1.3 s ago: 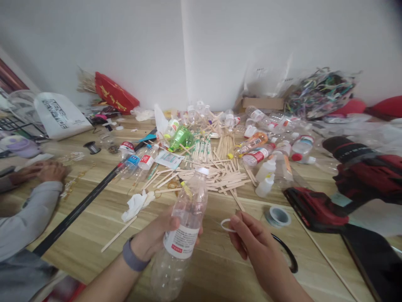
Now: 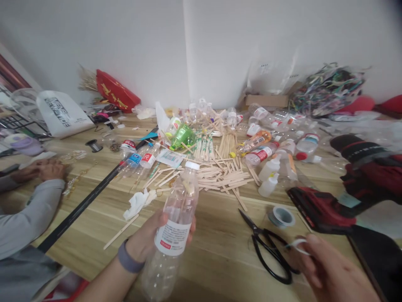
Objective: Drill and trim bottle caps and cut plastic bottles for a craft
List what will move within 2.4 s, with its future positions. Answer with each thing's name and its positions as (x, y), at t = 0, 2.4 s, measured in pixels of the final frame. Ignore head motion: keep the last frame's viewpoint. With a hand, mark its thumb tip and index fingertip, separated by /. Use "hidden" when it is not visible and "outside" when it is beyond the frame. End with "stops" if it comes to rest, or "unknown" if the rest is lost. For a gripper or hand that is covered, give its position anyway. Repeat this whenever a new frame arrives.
left hand: (166, 216)/(193, 207) (155, 215)/(190, 207)

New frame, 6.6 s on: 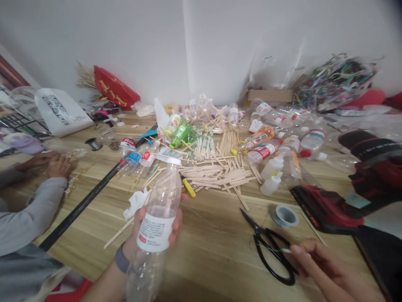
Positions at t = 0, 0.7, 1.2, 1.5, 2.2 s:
clear water bottle with white cap: (156, 231) (211, 228) (215, 235) (215, 234) (202, 233)
left hand: (143, 208)/(183, 199) (202, 217)/(219, 198) (203, 219)/(225, 212) (202, 216)/(222, 203) (187, 214)/(211, 194)

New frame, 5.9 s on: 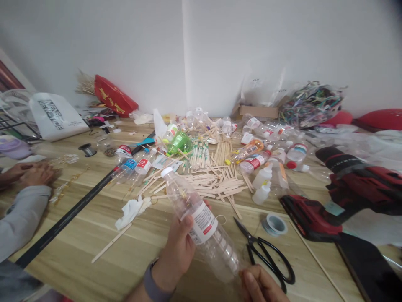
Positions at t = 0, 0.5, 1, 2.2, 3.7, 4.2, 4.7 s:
clear water bottle with white cap: (202, 224) (205, 226) (199, 223) (200, 228) (219, 153) stops
left hand: (189, 213)/(197, 199) (191, 216)/(197, 199) (189, 214)/(193, 202) (187, 216)/(195, 203) (174, 144)/(171, 142) unknown

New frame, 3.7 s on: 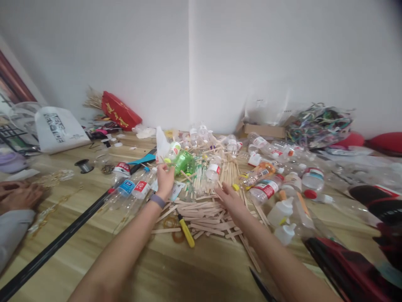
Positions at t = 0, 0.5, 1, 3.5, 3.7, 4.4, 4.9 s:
juice bottle spinner with lime cap and fruit label: (174, 150) hidden hidden outside outside outside outside
right hand: (214, 185)/(215, 182) (208, 215)/(206, 210) (213, 212)/(212, 192) outside outside outside outside

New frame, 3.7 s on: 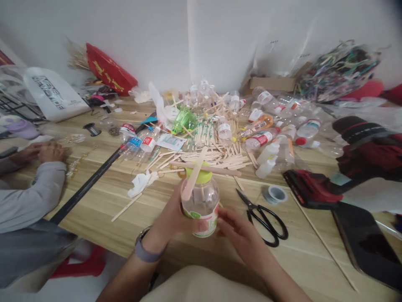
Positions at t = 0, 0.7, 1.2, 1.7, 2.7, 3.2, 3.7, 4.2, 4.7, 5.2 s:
juice bottle spinner with lime cap and fruit label: (201, 206) (202, 205) (200, 199) (206, 202) (206, 201) (190, 203) (194, 196) (268, 201) (270, 168) (248, 176)
left hand: (209, 230)/(206, 189) (207, 219)/(206, 186) (196, 205)/(194, 173) (206, 208)/(202, 179) (203, 205)/(200, 178) (188, 201)/(190, 179) (199, 199)/(197, 176) (298, 220)/(271, 180) (294, 169)/(267, 151) unknown
right hand: (215, 217)/(208, 214) (221, 226)/(214, 230) (226, 218)/(223, 230) (232, 217)/(223, 229) (229, 221)/(224, 230) (274, 209)/(274, 206) unknown

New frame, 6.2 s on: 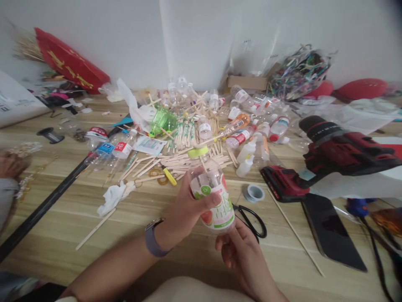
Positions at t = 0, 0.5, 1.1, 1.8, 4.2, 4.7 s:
juice bottle spinner with lime cap and fruit label: (212, 193) (208, 199) (202, 205) (175, 206) (161, 217) (193, 228)
lime green plastic pull ring: hidden hidden hidden (242, 217) (330, 217) (224, 212)
left hand: (221, 197)/(207, 175) (214, 202)/(202, 179) (203, 212)/(192, 179) (171, 207)/(184, 192) (167, 236)/(171, 189) (201, 257)/(201, 196)
right hand: (228, 219)/(219, 225) (229, 217)/(216, 230) (224, 223)/(215, 239) (248, 213)/(251, 211) (324, 201)/(337, 222) (233, 201)/(234, 204)

